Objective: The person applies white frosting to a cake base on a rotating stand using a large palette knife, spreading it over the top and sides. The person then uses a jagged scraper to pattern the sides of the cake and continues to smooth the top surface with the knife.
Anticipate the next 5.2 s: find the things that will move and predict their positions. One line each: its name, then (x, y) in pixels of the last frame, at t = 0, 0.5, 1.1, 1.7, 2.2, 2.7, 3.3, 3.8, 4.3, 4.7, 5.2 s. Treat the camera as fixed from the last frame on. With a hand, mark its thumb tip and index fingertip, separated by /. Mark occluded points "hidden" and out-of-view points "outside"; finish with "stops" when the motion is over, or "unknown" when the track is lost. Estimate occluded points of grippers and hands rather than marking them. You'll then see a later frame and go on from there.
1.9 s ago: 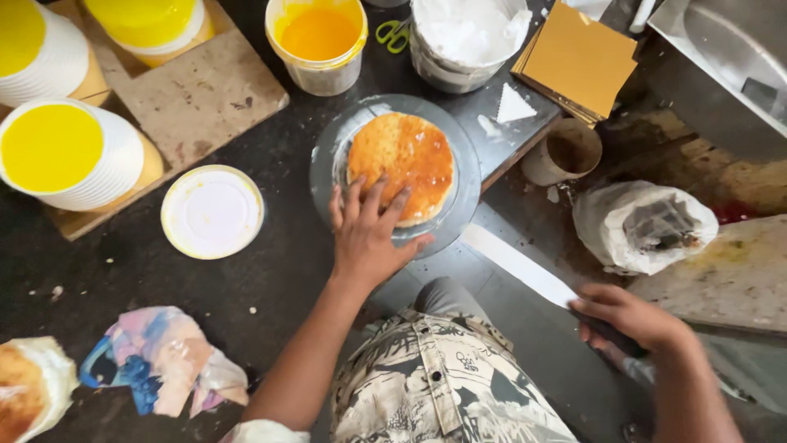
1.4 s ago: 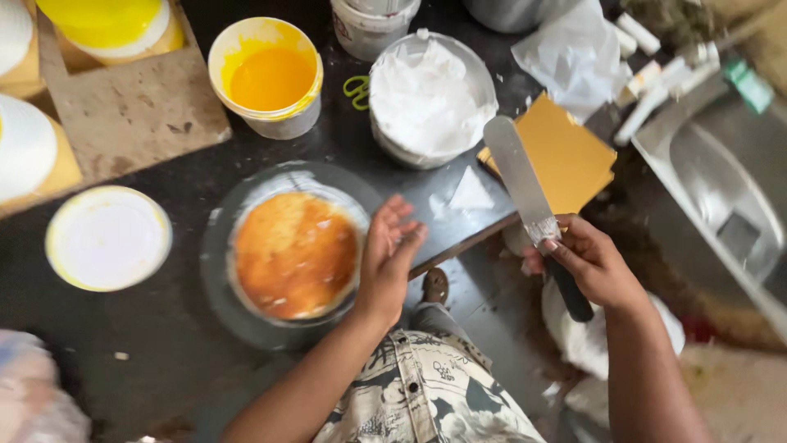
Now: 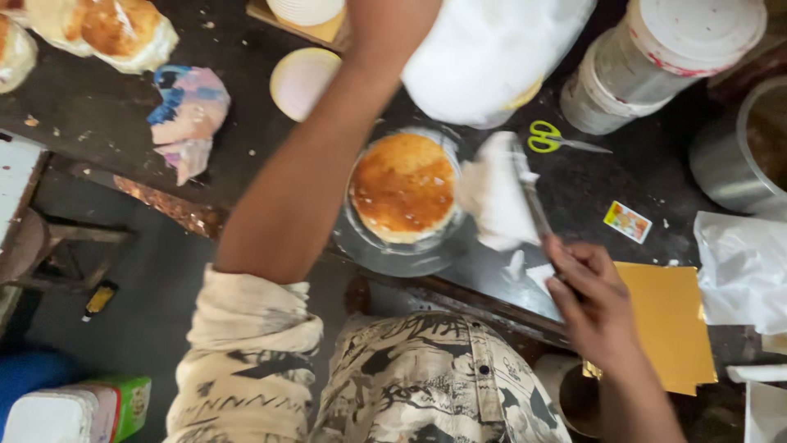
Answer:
palette knife with black handle: (539, 221) (594, 129) (529, 224) (605, 218) (608, 232) (592, 256) (561, 271) (574, 270) (556, 264) (570, 276) (579, 271)
round sponge cake: (403, 187) (403, 187) (403, 187) (403, 187) (403, 187) (490, 200) (497, 201) stops
round grey cake turntable: (403, 201) (403, 201) (403, 201) (403, 201) (403, 201) (485, 187) (498, 190) (497, 186) (496, 188) stops
tub of white frosting: hidden (457, 49) (370, 76) (289, 118) stops
right hand: (548, 283)/(545, 247) (588, 166)/(566, 130) (523, 259)/(512, 224) (584, 254)/(599, 230) (591, 247)/(587, 238) (577, 283)/(573, 263) (572, 298)/(574, 270) (566, 293)/(570, 266) (555, 289)/(561, 266) (561, 292)/(566, 268) (563, 293)/(568, 265)

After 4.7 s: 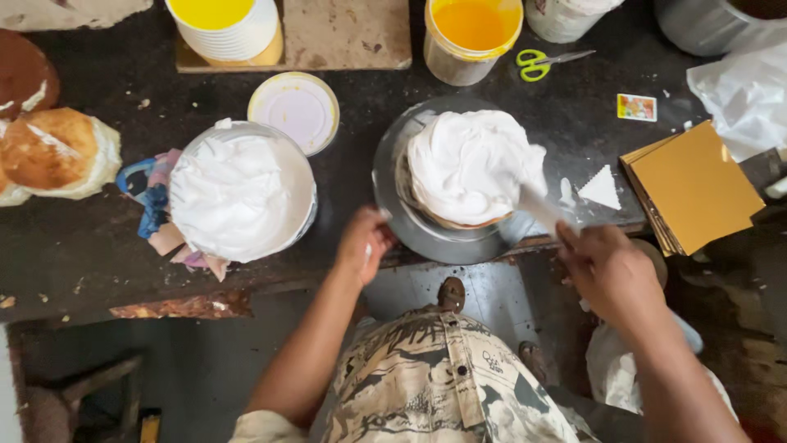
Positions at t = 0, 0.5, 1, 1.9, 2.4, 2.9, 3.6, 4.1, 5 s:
palette knife with black handle: (559, 228) (567, 219) (553, 209) (549, 222) (531, 227) (532, 224) (534, 217) (546, 199) (549, 208)
left hand: (393, 223)/(396, 219) (398, 233)/(401, 228) (381, 116)/(381, 123) (392, 131)/(402, 139) (368, 213)/(378, 211) (397, 238)/(408, 238) (419, 249)/(427, 248) (399, 245)/(405, 240) (358, 161)/(377, 166)
right hand: (558, 246)/(553, 222) (561, 246)/(554, 218) (552, 239)/(553, 229) (566, 254)/(561, 224) (552, 255)/(543, 227) (553, 251)/(542, 225) (555, 248)/(545, 223) (549, 231)/(539, 201) (544, 238)/(539, 210)

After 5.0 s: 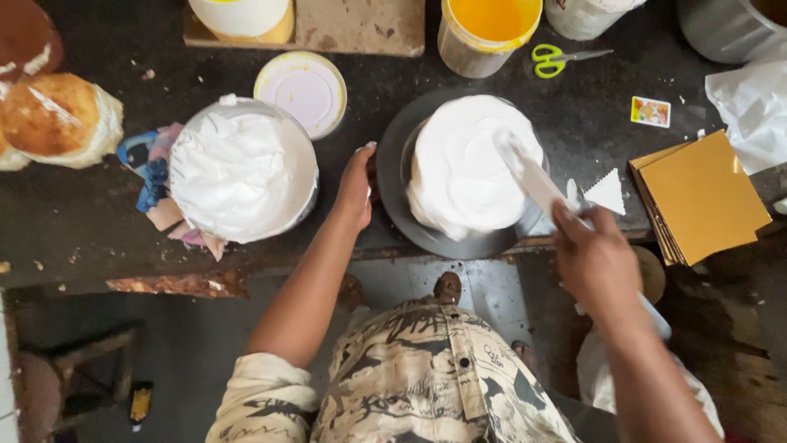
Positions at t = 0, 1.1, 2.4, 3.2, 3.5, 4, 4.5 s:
palette knife with black handle: (559, 209) (531, 217) (363, 98) (319, 156) (322, 174) (441, 149) (495, 177)
round sponge cake: (472, 166) (478, 154) (445, 156) (445, 156) (445, 156) (445, 156) (467, 159)
round grey cake turntable: (462, 174) (463, 168) (443, 171) (443, 171) (443, 171) (443, 171) (461, 167)
left hand: (367, 148)/(385, 155) (408, 256)/(408, 235) (455, 379)/(461, 356) (278, 276)/(264, 243) (278, 270)/(267, 230) (365, 249)/(386, 232) (368, 205)/(402, 195)
right hand: (552, 240)/(548, 211) (543, 248)/(537, 219) (374, 117)/(356, 79) (304, 157)/(316, 160) (314, 176)/(305, 177) (481, 168)/(438, 141) (551, 185)/(523, 174)

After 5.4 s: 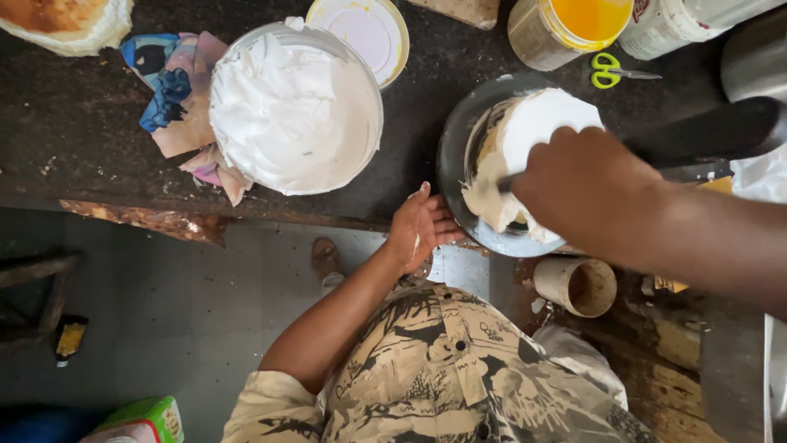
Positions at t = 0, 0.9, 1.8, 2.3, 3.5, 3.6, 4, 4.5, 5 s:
palette knife with black handle: (553, 170) (545, 164) (542, 161) (544, 168) (513, 78) (510, 70) (377, 116) (389, 181) (582, 217)
round sponge cake: (537, 158) (536, 160) (537, 162) (541, 162) (533, 166) (533, 166) (533, 166) (533, 166) (579, 157)
round grey cake turntable: (523, 165) (524, 166) (526, 170) (529, 173) (518, 174) (518, 174) (518, 174) (518, 174) (557, 165)
tub of white frosting: (296, 110) (296, 110) (296, 110) (296, 110) (296, 110) (296, 110) (282, 120) (312, 115) (312, 115)
left hand: (424, 183)/(463, 198) (440, 195)/(463, 205) (440, 193)/(460, 200) (439, 196)/(460, 205) (414, 206)/(423, 195) (382, 211)/(375, 195) (293, 196)/(255, 174) (335, 217)/(320, 199) (466, 204)/(471, 196)
right hand: (580, 212)/(557, 189) (579, 217)/(553, 192) (573, 209)/(543, 186) (556, 194)/(548, 182) (589, 63)/(603, 53) (566, 74)/(572, 71) (370, 130)/(377, 132) (396, 179)/(389, 177) (597, 247)/(594, 218)

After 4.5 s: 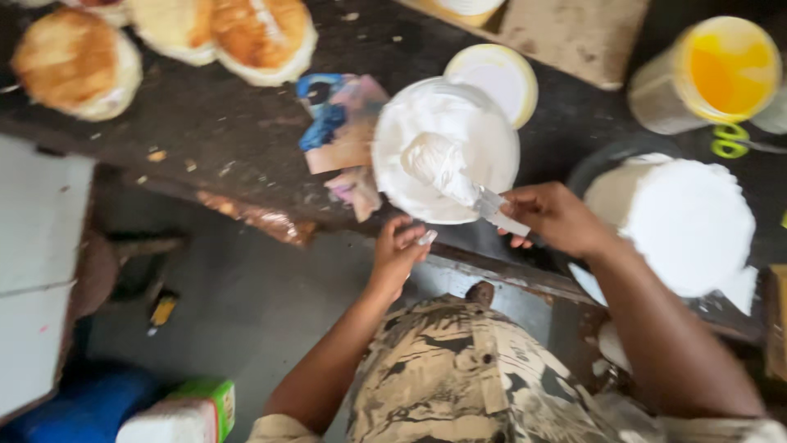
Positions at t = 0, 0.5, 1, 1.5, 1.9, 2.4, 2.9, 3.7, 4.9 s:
palette knife with black handle: (498, 214) (693, 274) (729, 238) (714, 175) (723, 204) (719, 193) (727, 198) (759, 153) (474, 185)
round sponge cake: (676, 226) (712, 218) (686, 212) (657, 211) (666, 210) (672, 206) (667, 208) (670, 220) (642, 231)
round grey cake turntable: (648, 221) (678, 221) (657, 216) (642, 214) (653, 214) (654, 212) (650, 215) (654, 217) (614, 239)
tub of white frosting: (445, 150) (445, 150) (445, 150) (445, 150) (445, 150) (445, 150) (445, 150) (445, 150) (420, 157)
left hand: (429, 239)/(413, 221) (558, 244)/(561, 237) (550, 249)/(554, 242) (547, 243)/(559, 238) (548, 264)/(560, 238) (547, 261)/(559, 237) (545, 258)/(556, 245) (519, 223)/(531, 217) (377, 206)/(346, 189)
right hand: (508, 213)/(496, 210) (707, 306)/(708, 277) (769, 268)/(771, 256) (696, 240)/(667, 228) (682, 267)/(669, 246) (686, 252)/(674, 243) (694, 252)/(671, 236) (744, 191)/(738, 173) (462, 179)/(470, 189)

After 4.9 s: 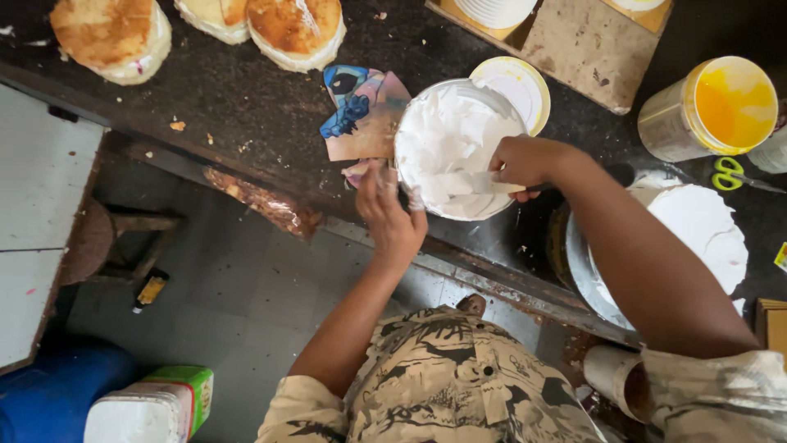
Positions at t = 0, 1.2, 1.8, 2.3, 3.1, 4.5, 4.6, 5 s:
palette knife with black handle: (507, 185) outside outside outside (776, 224) (785, 216) (776, 234) (778, 225)
round sponge cake: (676, 244) (711, 251) (692, 237) (693, 237) (682, 233) (691, 230) (697, 233) (691, 233)
round grey cake turntable: (646, 250) (687, 251) (677, 238) stops
tub of white frosting: (461, 149) (486, 148) stops
left hand: (411, 194)/(384, 173) (564, 270)/(567, 272) (572, 278)/(574, 276) (574, 282)/(574, 268) stops
right hand: (496, 177)/(502, 189) outside (728, 239)/(715, 234) (737, 255)/(719, 243) (736, 264)/(718, 244) (750, 279)/(717, 243) (730, 274)/(713, 256) (727, 257)/(715, 240)

